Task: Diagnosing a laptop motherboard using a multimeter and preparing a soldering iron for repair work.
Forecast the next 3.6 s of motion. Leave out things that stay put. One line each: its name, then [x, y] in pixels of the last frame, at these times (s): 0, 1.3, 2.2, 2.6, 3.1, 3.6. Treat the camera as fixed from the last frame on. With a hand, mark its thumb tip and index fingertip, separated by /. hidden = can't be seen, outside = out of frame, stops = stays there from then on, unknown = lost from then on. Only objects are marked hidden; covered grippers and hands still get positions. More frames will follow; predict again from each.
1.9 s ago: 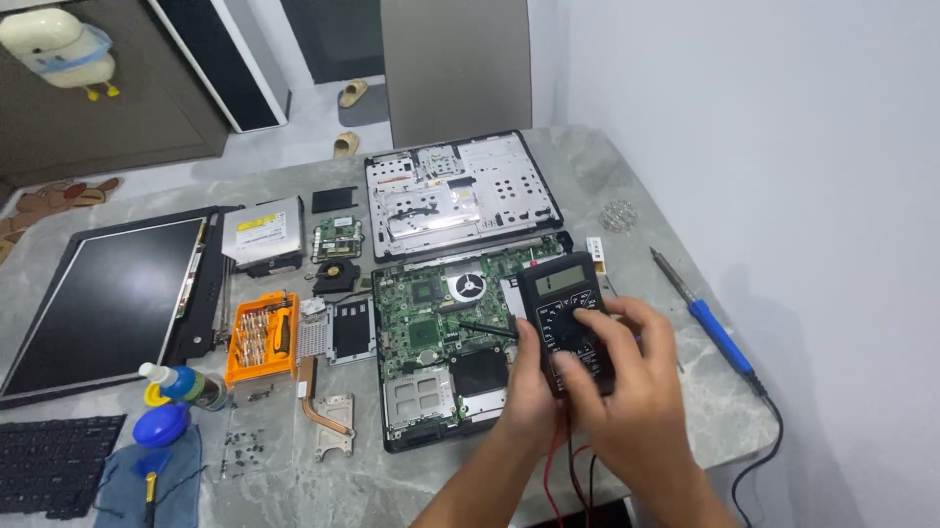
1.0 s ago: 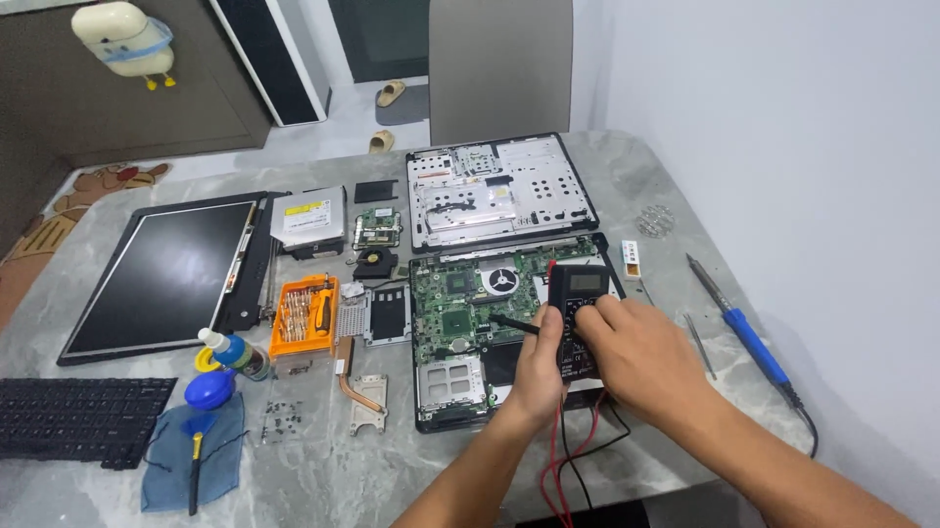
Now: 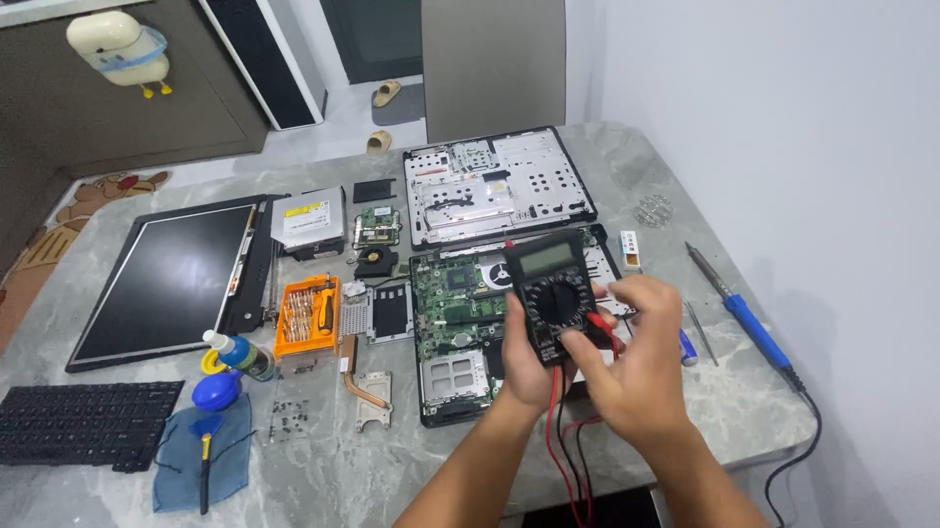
black multimeter with test leads: [557, 298] [526, 212] [568, 241] [593, 270] [635, 254] [676, 150]
left hand: [513, 289]/[590, 285] [488, 202]/[558, 199] [515, 239]/[608, 230] [536, 262]/[611, 250] [605, 224]/[647, 241] [624, 159]/[641, 175]
right hand: [572, 329]/[607, 293] [688, 486]/[636, 432] [673, 309]/[673, 299] [638, 305]/[642, 290] [604, 303]/[631, 257] [641, 205]/[671, 176]

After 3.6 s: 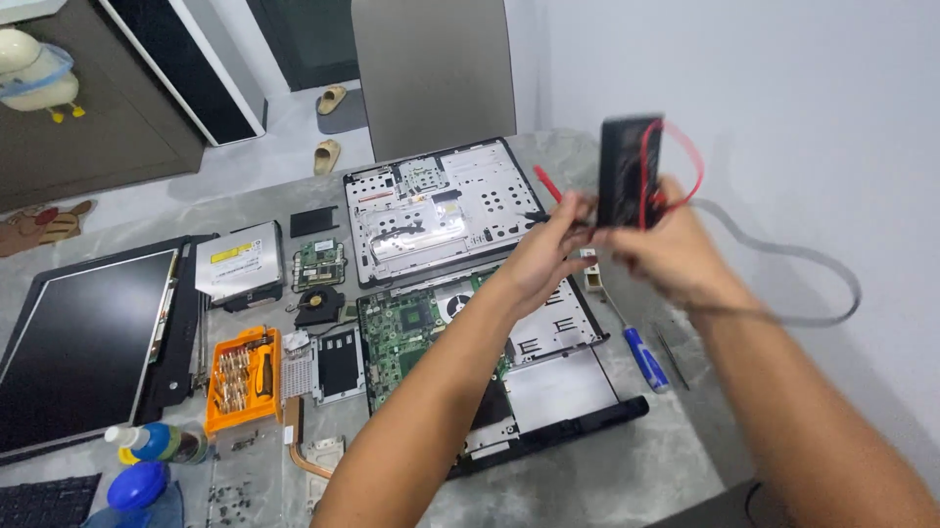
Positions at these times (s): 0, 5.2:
black multimeter with test leads: [629, 176] [582, 156]
right hand: [597, 238]/[626, 202] [577, 161]/[585, 146]

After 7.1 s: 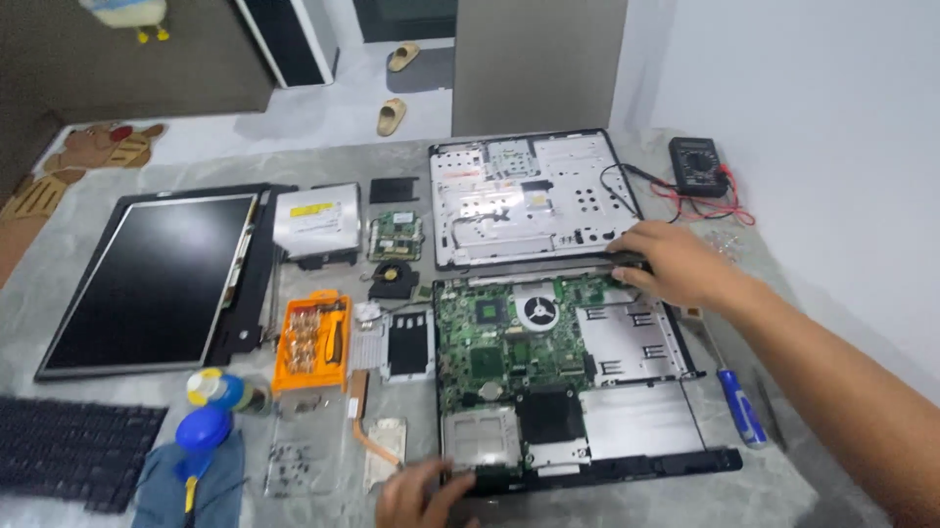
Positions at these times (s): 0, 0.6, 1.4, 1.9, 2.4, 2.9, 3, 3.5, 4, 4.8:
blue-handled screwdriver: [737, 400] [737, 400] [737, 400] [737, 400] [737, 400] [737, 400] [737, 400] [733, 389] [729, 378] [530, 510]
black laptop cooling fan: [392, 279] [392, 279] [392, 279] [367, 278] [372, 275] stops
left hand: [480, 505]/[473, 472] [458, 508]/[462, 470] [406, 510]/[394, 480] [408, 504]/[399, 478] [422, 510]/[404, 474] [416, 516]/[399, 483] [413, 515]/[397, 485] [417, 499]/[400, 470] [416, 512]/[417, 483] outside/[526, 513]
right hand: [615, 274]/[608, 249] [599, 273]/[599, 264] [416, 290]/[415, 270] [367, 303]/[353, 282] [397, 311]/[383, 269] [413, 292]/[378, 278] [417, 294]/[380, 281] [556, 286]/[548, 256] [727, 393]/[743, 383] outside

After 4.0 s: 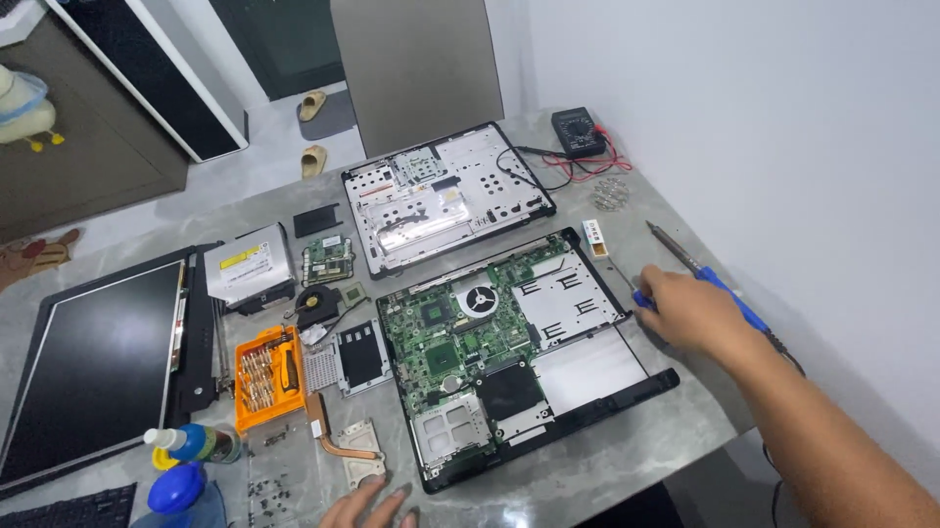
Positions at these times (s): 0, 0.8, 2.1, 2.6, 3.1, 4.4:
blue-handled screwdriver: [642, 298] [505, 465] outside outside outside outside
left hand: [413, 511]/[407, 484] [509, 497]/[499, 467] outside outside outside [165, 461]/[139, 448]
right hand: [641, 309]/[652, 298] [560, 471]/[557, 454] unknown

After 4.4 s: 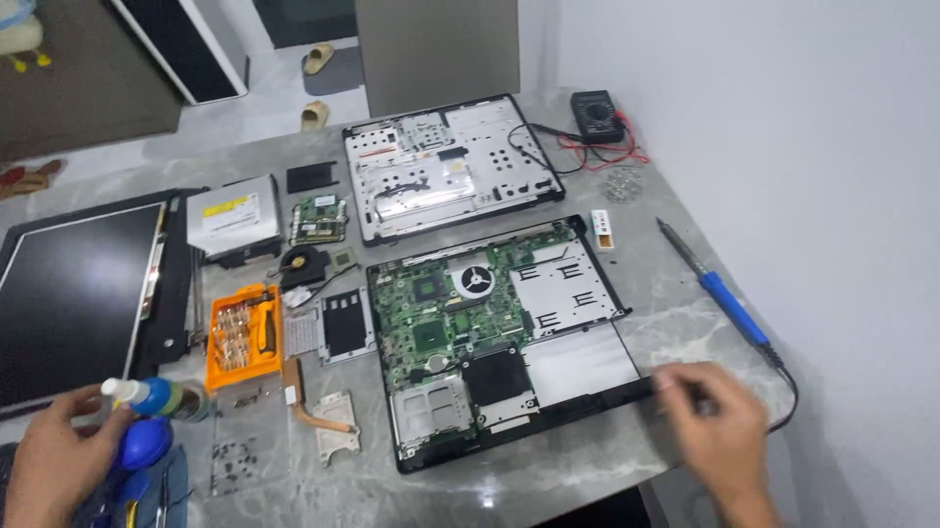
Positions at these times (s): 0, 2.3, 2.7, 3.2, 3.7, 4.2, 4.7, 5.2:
blue soldering iron: [721, 298] [732, 316] [677, 354] [645, 362] [627, 363] [622, 362] [583, 355] [552, 307]
small white flux box: [602, 229] [602, 229] [602, 229] [602, 229] [630, 237] [648, 260] [648, 260] hidden
left hand: [129, 409]/[103, 393] [642, 425]/[646, 410] [680, 417]/[678, 399] [648, 411]/[662, 406] [629, 408]/[646, 407] [640, 408]/[641, 398] [583, 450]/[576, 409] [76, 502]/[81, 486]
right hand: [665, 379]/[662, 376] [733, 328]/[701, 332] [669, 377]/[643, 367] [678, 258]/[669, 250] [635, 246]/[629, 220] [661, 298]/[653, 289] [596, 367]/[582, 366] [581, 337]/[553, 322]

